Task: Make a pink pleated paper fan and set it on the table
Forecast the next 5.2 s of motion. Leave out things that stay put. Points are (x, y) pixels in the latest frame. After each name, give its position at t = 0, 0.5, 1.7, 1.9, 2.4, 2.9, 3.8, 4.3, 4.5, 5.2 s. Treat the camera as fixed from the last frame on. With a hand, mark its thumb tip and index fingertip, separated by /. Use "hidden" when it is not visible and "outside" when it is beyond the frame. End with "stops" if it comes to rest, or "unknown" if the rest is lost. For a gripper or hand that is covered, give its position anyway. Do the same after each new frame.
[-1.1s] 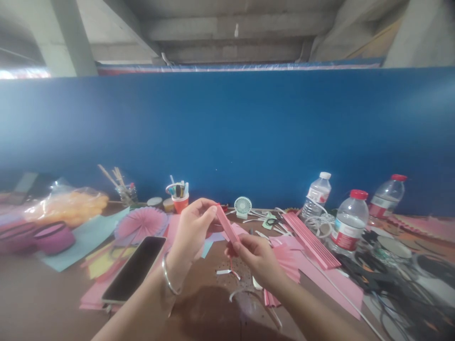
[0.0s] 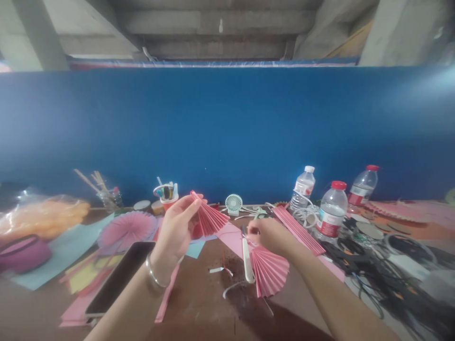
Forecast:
pink pleated paper fan section: (208, 218) (215, 218) (208, 222) (210, 217) (204, 203) (205, 199) (210, 204) (209, 207) stops
pink pleated paper fan section: (269, 270) hidden (238, 194) (247, 190) (266, 193) (263, 203) (256, 206) stops
left hand: (199, 200)/(201, 198) (205, 205)/(207, 204) (208, 207)/(208, 206) (210, 209)/(213, 203) (212, 217)/(207, 215) (212, 211)/(214, 216) (229, 221)/(232, 215) (230, 222)/(231, 213) (232, 223)/(231, 215) (230, 226)/(232, 226)

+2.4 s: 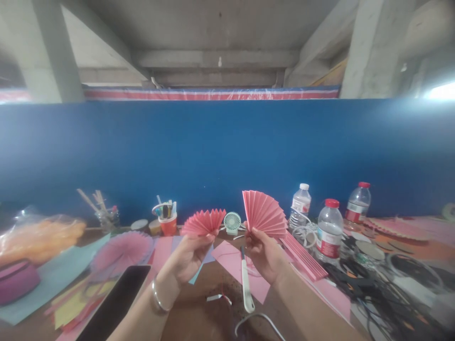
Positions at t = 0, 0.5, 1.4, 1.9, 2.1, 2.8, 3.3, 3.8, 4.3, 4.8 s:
pink pleated paper fan section: (204, 223) (205, 219) (210, 225) (209, 228) (209, 229) (211, 229) (211, 228) (211, 229) (214, 229) (224, 236)
pink pleated paper fan section: (263, 213) (261, 224) (253, 227) (256, 229) (256, 229) (254, 230) (253, 229) (252, 228) (251, 228) (246, 237)
left hand: (212, 238)/(207, 235) (212, 232)/(213, 236) (229, 241)/(231, 235) (230, 242)/(230, 233) (231, 244)/(230, 236) (229, 246)/(231, 246) (230, 247)/(230, 246) (229, 247)/(230, 246) (232, 249)/(233, 247) (234, 265)/(239, 254)
right hand: (251, 229)/(250, 227) (246, 237)/(246, 233) (238, 246)/(235, 243) (239, 247)/(238, 238) (240, 247)/(238, 238) (236, 249)/(235, 245) (235, 249)/(234, 246) (235, 247)/(232, 247) (233, 248)/(234, 256) (229, 271)/(224, 265)

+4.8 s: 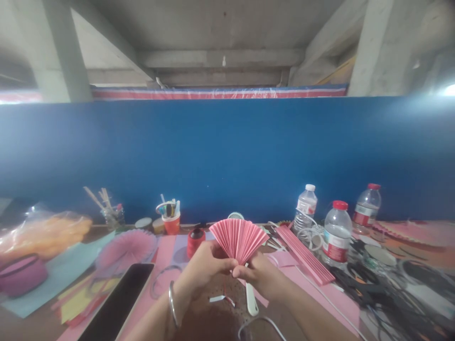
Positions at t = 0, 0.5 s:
pink pleated paper fan section: (227, 237) (233, 269)
pink pleated paper fan section: (251, 239) (250, 268)
left hand: (238, 266)/(243, 255) (235, 320)/(248, 293)
right hand: (233, 273)/(228, 266) (244, 314)/(233, 277)

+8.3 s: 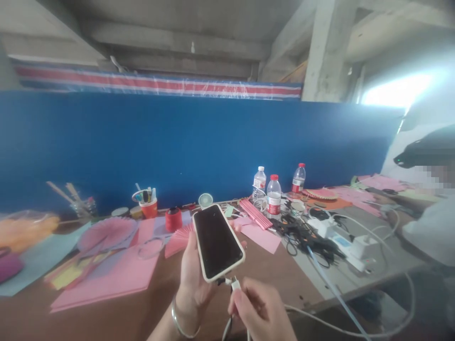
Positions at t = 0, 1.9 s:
smartphone in pale case: (218, 242) (258, 267)
white charging cable: (313, 319) (283, 312)
left hand: (199, 226)/(226, 218) (231, 264)/(242, 262)
right hand: (233, 293)/(233, 323) (278, 262)/(267, 265)

